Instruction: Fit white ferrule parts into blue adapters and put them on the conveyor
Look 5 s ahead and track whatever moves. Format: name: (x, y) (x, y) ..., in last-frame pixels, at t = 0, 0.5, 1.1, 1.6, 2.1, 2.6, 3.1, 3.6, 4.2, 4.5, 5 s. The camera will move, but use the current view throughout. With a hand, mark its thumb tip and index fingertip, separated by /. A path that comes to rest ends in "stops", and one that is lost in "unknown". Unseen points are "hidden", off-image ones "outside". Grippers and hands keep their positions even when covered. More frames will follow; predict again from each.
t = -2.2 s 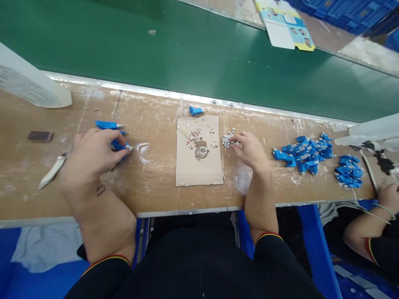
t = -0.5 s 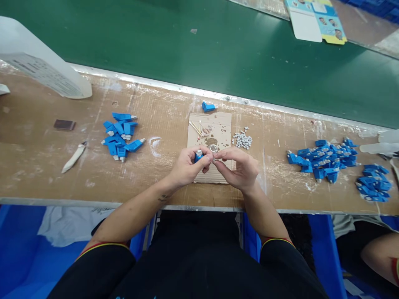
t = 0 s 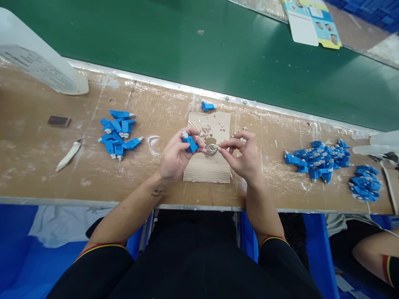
blue adapter: (190, 143) (194, 136) (207, 136) (211, 143) (211, 144) (211, 144) (215, 160) (218, 162) (288, 164) (295, 165) hidden
blue adapter: (132, 144) (132, 144) (132, 144) (132, 144) (132, 144) (132, 144) (132, 144) (132, 144) (133, 143) (133, 127) (160, 125)
left hand: (193, 144)/(196, 135) (201, 140)/(194, 129) (209, 151)/(205, 142) (215, 163)/(209, 158) (215, 164)/(209, 160) (216, 165)/(209, 161) (211, 161)/(200, 160) (212, 163)/(206, 160) (148, 142)/(133, 138) (146, 133)/(134, 123) (160, 119)/(162, 115)
right hand: (219, 149)/(232, 140) (217, 149)/(217, 141) (223, 151)/(245, 145) (215, 155)/(234, 146) (214, 155)/(230, 147) (214, 156)/(221, 154) (203, 163)/(206, 150) (205, 163)/(207, 155) (278, 161)/(283, 158) (290, 162)/(296, 159) (236, 146)/(231, 146)

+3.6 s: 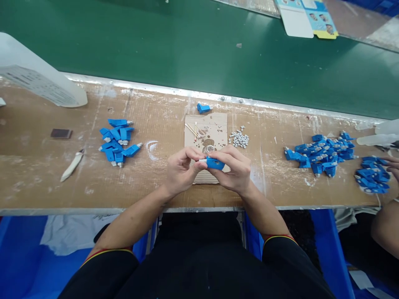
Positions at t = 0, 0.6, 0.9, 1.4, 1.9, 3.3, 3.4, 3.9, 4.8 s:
blue adapter: (214, 164) (288, 161) (296, 160) hidden hidden hidden hidden hidden hidden
blue adapter: (132, 150) (133, 149) (130, 134) (156, 130) (177, 144) (184, 151) (183, 151) (196, 153) (201, 161)
small white ferrule: hidden hidden hidden (231, 144) (225, 148) (213, 149) (212, 148) (217, 149) (207, 158)
left hand: (207, 165)/(202, 163) (147, 147)/(133, 144) (143, 139)/(132, 130) (156, 124)/(157, 120) (191, 150)/(184, 142) (185, 144)/(186, 144) (185, 144)/(185, 144) (197, 149)/(195, 144) (203, 158)/(202, 153)
right hand: (202, 165)/(202, 157) (277, 158)/(283, 155) (290, 158)/(297, 155) (234, 146)/(230, 146) (226, 149)/(224, 152) (215, 150)/(218, 145) (215, 151)/(217, 145) (216, 151)/(235, 147) (205, 162)/(226, 157)

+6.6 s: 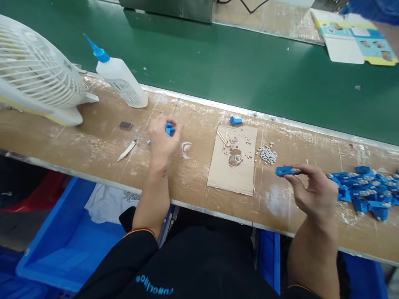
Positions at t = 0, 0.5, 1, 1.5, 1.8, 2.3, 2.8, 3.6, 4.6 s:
blue adapter: (170, 129) (170, 118) (214, 144) (224, 157) (221, 160) (221, 160) (216, 150) (220, 150) (231, 152)
small white ferrule: hidden hidden (266, 157) (235, 165) (234, 167) (234, 164) (244, 158) (267, 158) (237, 162)
left hand: (184, 128)/(179, 128) (171, 117)/(165, 114) (219, 139)/(214, 136) (237, 166)/(234, 160) (239, 166)/(230, 169) (240, 163)/(228, 167) (216, 144)/(220, 141) (220, 151)/(223, 143) (230, 164)/(227, 167)
right hand: (282, 173)/(286, 167) (279, 163)/(274, 164) (267, 160)/(263, 161) (232, 165)/(233, 164) (229, 168)/(229, 166) (233, 167)/(246, 170) (245, 160)/(256, 155) (264, 160)/(284, 154) (236, 164)/(256, 161)

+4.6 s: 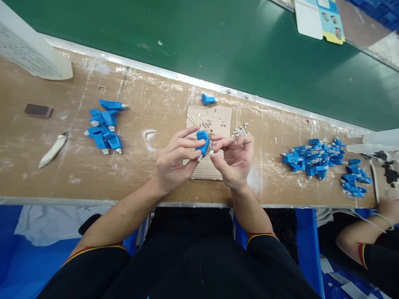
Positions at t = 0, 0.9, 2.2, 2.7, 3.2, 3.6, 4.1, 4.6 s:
blue adapter: (203, 142) (203, 147) (209, 160) (212, 156) (299, 161) hidden hidden hidden
blue adapter: (112, 105) (112, 105) (112, 105) (112, 105) (119, 107) (106, 94) (165, 123) (197, 149)
small white ferrule: hidden hidden hidden hidden hidden hidden (231, 141) (212, 154)
left hand: (203, 154)/(200, 159) (206, 160)/(196, 151) (209, 166)/(204, 159) (205, 150)/(197, 147) (128, 115)/(123, 104) (118, 105)/(107, 89) (171, 119)/(164, 113) (209, 155)/(201, 147)
right hand: (210, 156)/(232, 149) (206, 159)/(227, 153) (208, 173)/(204, 150) (212, 161)/(212, 149) (287, 154)/(293, 158) (246, 140)/(241, 139) (234, 142)/(231, 146) (210, 154)/(207, 155)

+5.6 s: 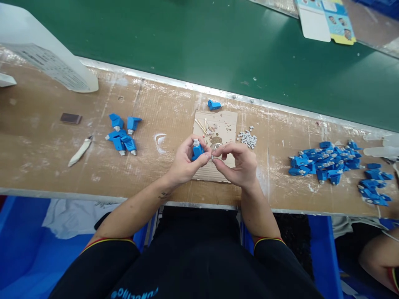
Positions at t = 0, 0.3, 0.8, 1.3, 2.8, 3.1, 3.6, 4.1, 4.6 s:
blue adapter: (197, 150) (191, 142) (194, 140) (204, 148) (210, 159) (215, 169) (270, 153) (298, 154) (290, 146)
blue adapter: (132, 124) (132, 124) (132, 124) (132, 124) (132, 124) (132, 124) (136, 122) (120, 105) (171, 128)
small white ferrule: (213, 156) (228, 146) (221, 147) (231, 149) (216, 156) hidden hidden hidden hidden
left hand: (216, 153)/(203, 148) (208, 145)/(198, 140) (205, 142)/(200, 130) (208, 149)/(207, 141) (218, 167)/(215, 150) (216, 173)/(208, 140) (159, 120)/(146, 109) (133, 102)/(122, 102) (173, 124)/(169, 119)
right hand: (213, 158)/(219, 155) (227, 149)/(234, 142) (225, 149)/(226, 142) (228, 151)/(248, 145) (214, 162)/(227, 160) (214, 176)/(206, 163) (270, 152)/(273, 144) (296, 151)/(302, 144) (254, 149)/(251, 152)

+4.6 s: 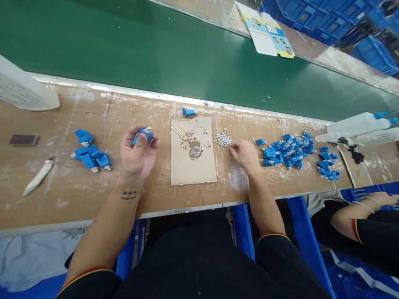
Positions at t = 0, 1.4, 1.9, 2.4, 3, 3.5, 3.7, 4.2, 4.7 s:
blue adapter: (143, 137) (162, 157) (162, 157) (153, 148) (167, 149) (168, 154) (179, 155) stops
small white ferrule: (229, 146) (188, 160) (190, 159) (199, 150) (202, 147) (196, 152) (196, 153) (190, 156) (189, 154)
left hand: (146, 134)/(143, 129) (186, 160)/(181, 155) (184, 155)/(179, 152) (163, 141)/(167, 140) (175, 145)/(176, 140) (176, 154)/(184, 149) (187, 160)/(192, 143) (191, 168)/(196, 145) (193, 168)/(194, 141)
right hand: (231, 148)/(229, 151) (189, 162)/(197, 156) (193, 160)/(206, 153) (203, 152)/(206, 144) (201, 148)/(218, 140) (195, 154)/(212, 147) (195, 155)/(213, 147) (190, 158)/(208, 152) (188, 158)/(203, 153)

